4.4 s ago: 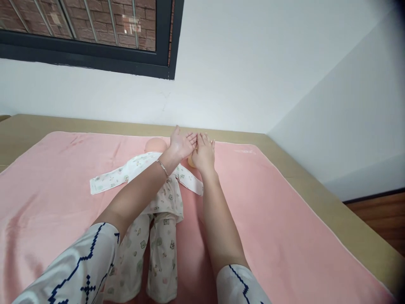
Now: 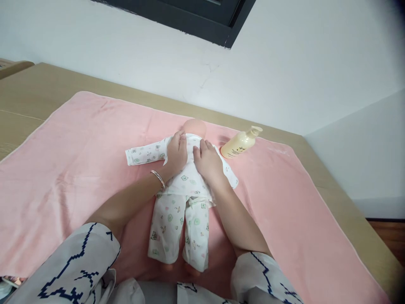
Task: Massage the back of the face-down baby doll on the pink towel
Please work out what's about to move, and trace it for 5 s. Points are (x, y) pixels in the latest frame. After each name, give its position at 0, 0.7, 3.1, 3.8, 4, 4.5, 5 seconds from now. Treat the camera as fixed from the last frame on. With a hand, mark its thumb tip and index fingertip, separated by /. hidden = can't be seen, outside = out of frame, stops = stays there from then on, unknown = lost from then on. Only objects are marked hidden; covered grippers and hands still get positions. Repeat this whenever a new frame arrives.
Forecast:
left hand: (183, 135)/(187, 133) (184, 138)/(187, 135) (188, 148)/(189, 139) (189, 154)/(190, 144) (188, 145)/(186, 136) (189, 151)/(190, 140) (191, 154)/(189, 143)
right hand: (195, 147)/(196, 139) (188, 158)/(181, 146) (196, 155)/(197, 144) (198, 153)/(199, 143) (197, 155)/(198, 147) (196, 154)/(199, 144) (199, 147)/(199, 139)

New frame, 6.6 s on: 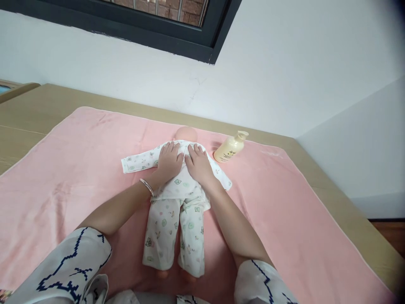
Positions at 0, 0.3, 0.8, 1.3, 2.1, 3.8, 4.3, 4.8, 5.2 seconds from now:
baby doll in white patterned pajamas: (178, 187) (178, 187) (177, 187) (178, 188) (179, 188) (181, 196) (183, 173) (182, 181) (182, 181)
left hand: (180, 154)/(178, 145) (180, 153)/(178, 144) (180, 154)/(182, 151) (181, 159)/(183, 152) (180, 154)/(180, 145) (181, 163)/(184, 164) unknown

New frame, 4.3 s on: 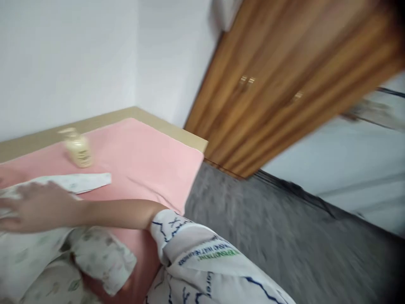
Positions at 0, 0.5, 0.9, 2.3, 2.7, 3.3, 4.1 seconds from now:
baby doll in white patterned pajamas: (38, 241) (45, 250) (45, 250) (45, 250) (45, 250) (45, 250) (47, 254)
right hand: outside (30, 192)/(19, 184) (70, 152)/(63, 133) outside unknown

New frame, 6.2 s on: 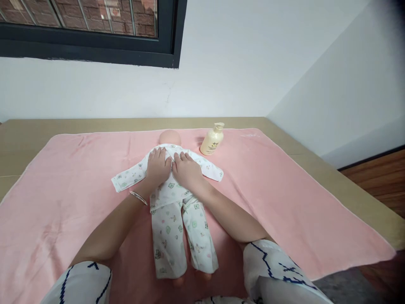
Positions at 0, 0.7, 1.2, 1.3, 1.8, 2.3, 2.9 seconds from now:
left hand: (170, 157)/(169, 150) (169, 159)/(167, 150) (170, 158)/(167, 149) (170, 159)/(167, 149) (169, 159)/(170, 154) (171, 160)/(169, 150) (161, 146)/(164, 142)
right hand: (174, 162)/(175, 152) (176, 156)/(176, 149) (176, 162)/(177, 151) (176, 162)/(176, 152) (174, 163)/(176, 152) (176, 155)/(177, 146) (177, 167)/(171, 160)

